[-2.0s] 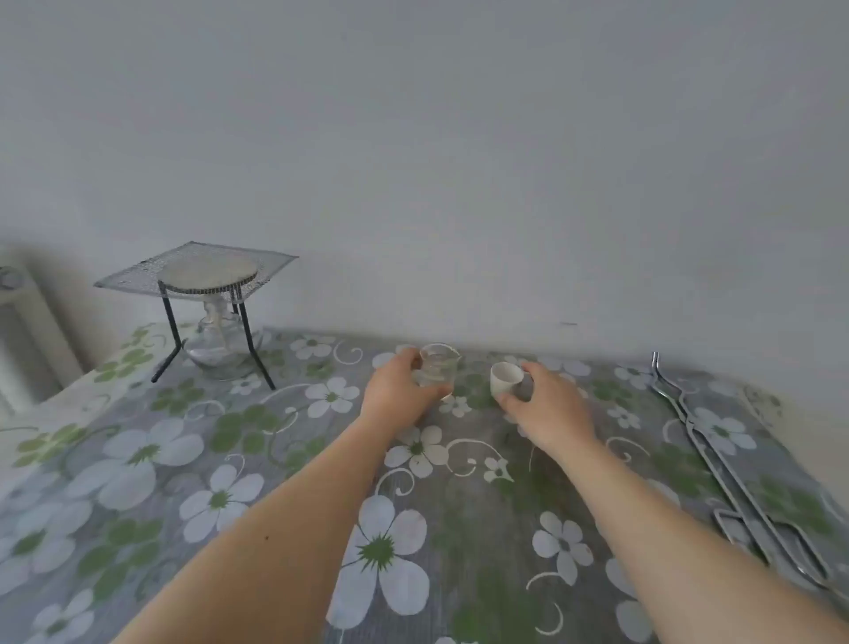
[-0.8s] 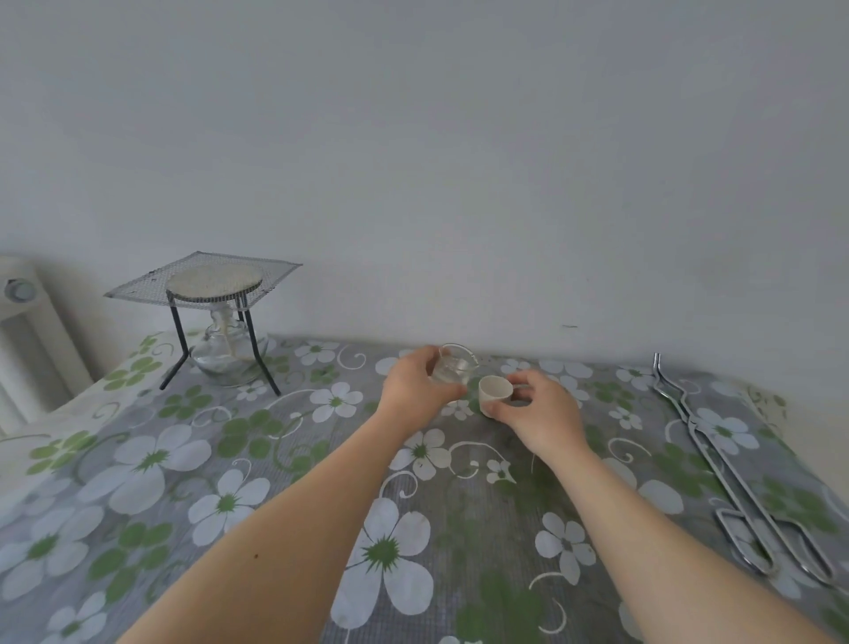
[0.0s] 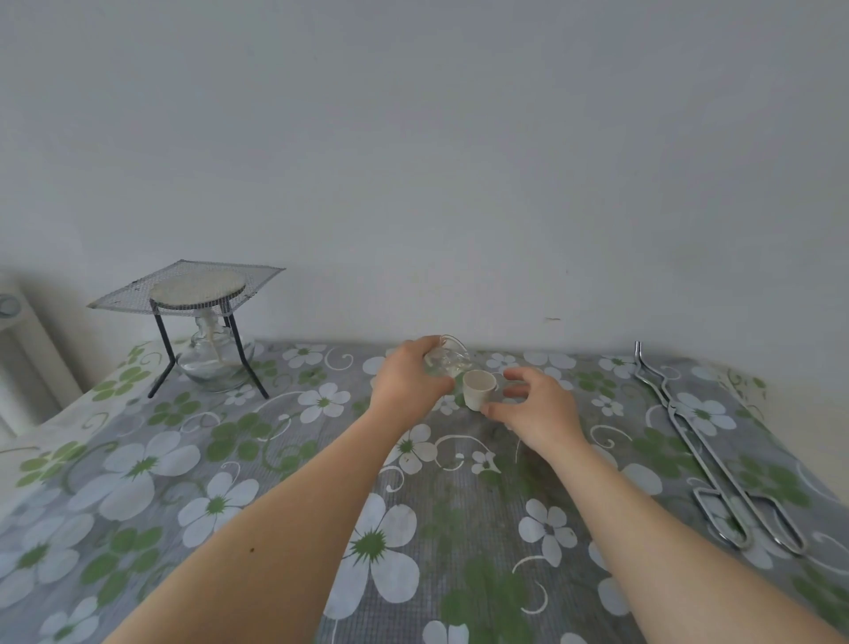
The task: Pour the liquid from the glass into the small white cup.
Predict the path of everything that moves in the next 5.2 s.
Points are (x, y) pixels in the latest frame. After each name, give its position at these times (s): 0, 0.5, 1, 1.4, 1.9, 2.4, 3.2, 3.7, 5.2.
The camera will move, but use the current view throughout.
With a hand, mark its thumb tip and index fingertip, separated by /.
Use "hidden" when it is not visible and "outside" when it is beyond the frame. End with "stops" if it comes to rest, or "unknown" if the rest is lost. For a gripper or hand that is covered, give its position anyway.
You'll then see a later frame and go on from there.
small clear glass beaker: (448, 357) (447, 357) (447, 353) (447, 349) (451, 348) (451, 348) (454, 350) (456, 347) (412, 374)
left hand: (450, 376)/(439, 333) (449, 377)/(441, 331) (447, 375)/(443, 328) (448, 373)/(444, 325) (449, 368)/(451, 322) (447, 368)/(449, 322) (448, 369)/(455, 323) (449, 365)/(456, 320) (425, 380)/(405, 359)
right hand: (475, 402)/(504, 368) (478, 403)/(505, 372) (479, 406)/(504, 373) (482, 406)/(507, 373) (483, 404)/(506, 372) (474, 407)/(491, 380) (469, 394)/(485, 383) (468, 395)/(485, 382) (503, 401)/(503, 372)

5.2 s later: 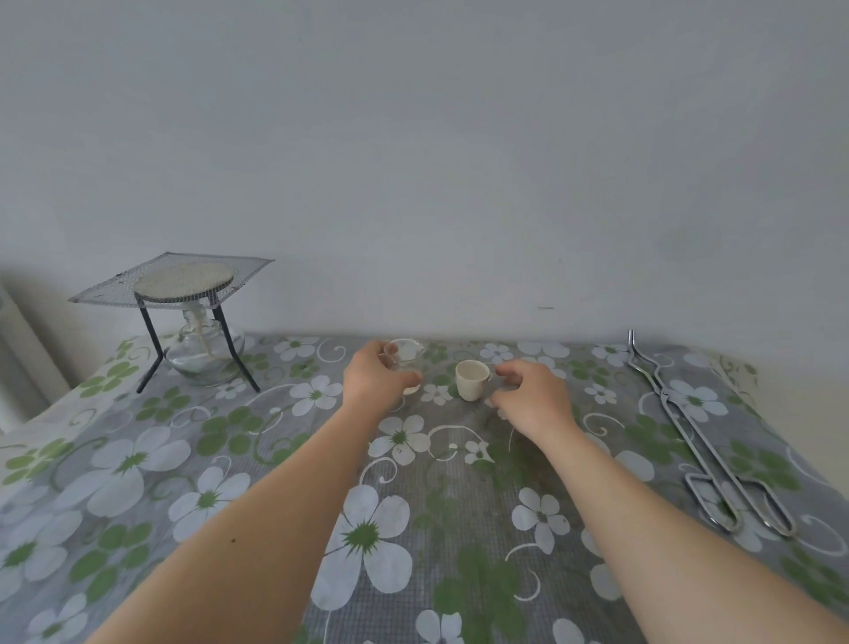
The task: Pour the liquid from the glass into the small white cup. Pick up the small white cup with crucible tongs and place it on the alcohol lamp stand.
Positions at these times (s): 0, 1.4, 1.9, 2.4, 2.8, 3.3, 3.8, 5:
metal crucible tongs: (691, 433) (701, 436) (709, 444) (647, 423) (580, 413) (568, 423) (559, 427) (550, 449)
left hand: (418, 371)/(397, 350) (623, 442)/(614, 403) (582, 423)/(571, 404) (519, 394)/(509, 382) (433, 385)/(430, 371) (443, 386)/(440, 371) (439, 387)/(436, 372) (436, 395)/(432, 381)
right hand: (496, 391)/(495, 361) (712, 483)/(733, 473) (722, 508)/(734, 512) (669, 460)/(708, 486) (609, 451)/(632, 464) (560, 461)/(629, 467) (538, 475)/(617, 420) (529, 507)/(605, 468)

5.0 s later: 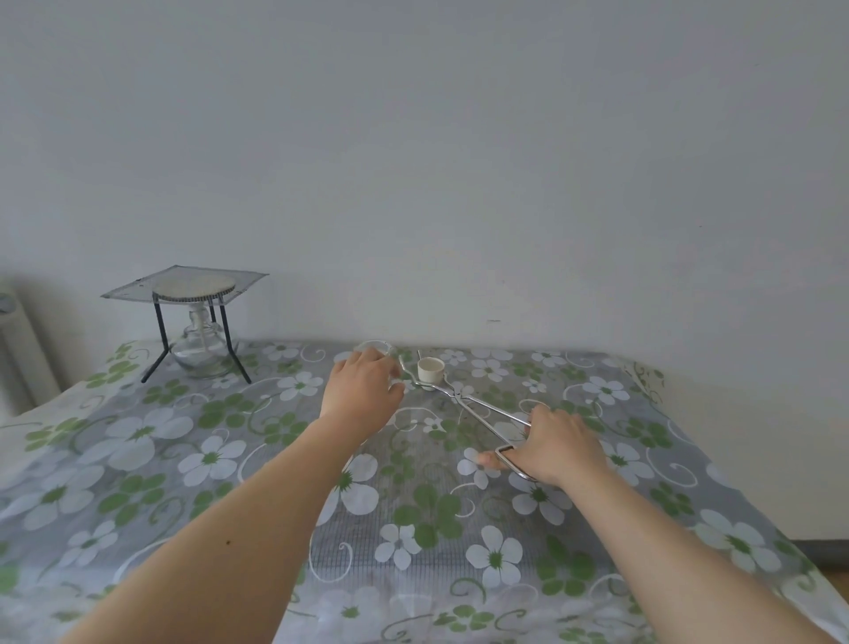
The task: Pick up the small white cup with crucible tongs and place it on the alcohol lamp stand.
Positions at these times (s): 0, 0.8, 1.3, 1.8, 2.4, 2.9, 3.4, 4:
small white cup: (431, 373) (431, 373) (430, 374) (431, 373) (432, 366) (425, 346) (388, 314) (333, 267)
metal crucible tongs: (487, 414) (488, 415) (489, 417) (489, 418) (492, 410) (488, 388) (451, 353) (388, 298)
left hand: (400, 375)/(398, 367) (401, 378)/(398, 370) (401, 379)/(399, 371) (399, 381)/(397, 372) (396, 378)/(395, 368) (385, 366)/(386, 347) (347, 344)/(348, 321) (270, 308)/(270, 285)
right hand: (469, 454)/(530, 431) (476, 452)/(532, 442) (481, 458)/(531, 450) (479, 462)/(529, 451) (481, 453)/(534, 444) (475, 428)/(530, 415) (438, 391)/(497, 379) (378, 334)/(437, 319)

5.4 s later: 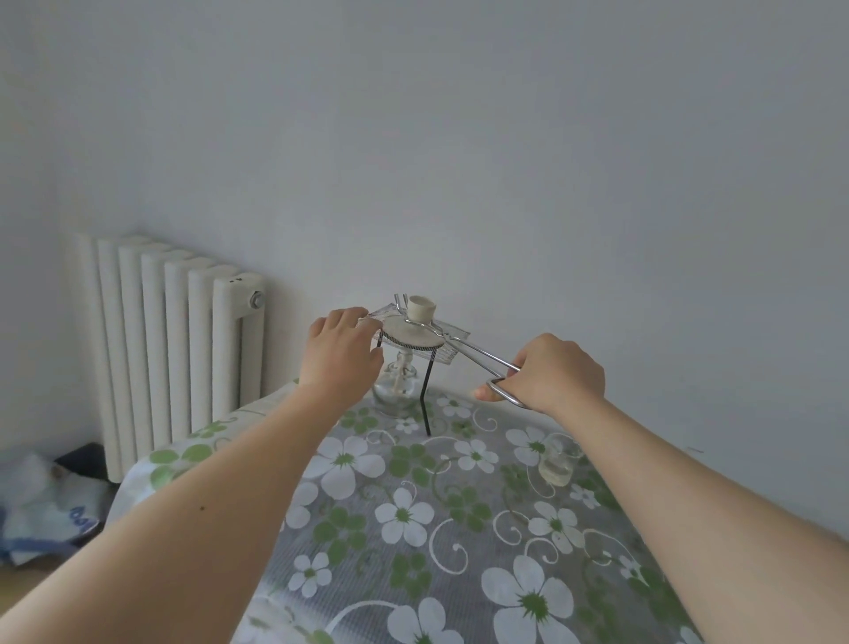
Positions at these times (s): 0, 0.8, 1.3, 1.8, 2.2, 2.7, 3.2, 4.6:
metal crucible tongs: (475, 356) (468, 361) (470, 372) (474, 371) (478, 364) (477, 353) (501, 327) outside
left hand: (376, 343)/(378, 318) (377, 348)/(379, 323) (376, 349)/(377, 325) (370, 352)/(371, 328) (367, 351)/(366, 326) (367, 353)/(366, 326) (379, 347)/(378, 310) (671, 502)/(673, 462)
right hand: (464, 386)/(517, 382) (455, 393)/(511, 389) (443, 401)/(509, 410) (453, 405)/(516, 409) (455, 397)/(520, 397) (457, 388)/(520, 378) (482, 360)/(533, 358) outside

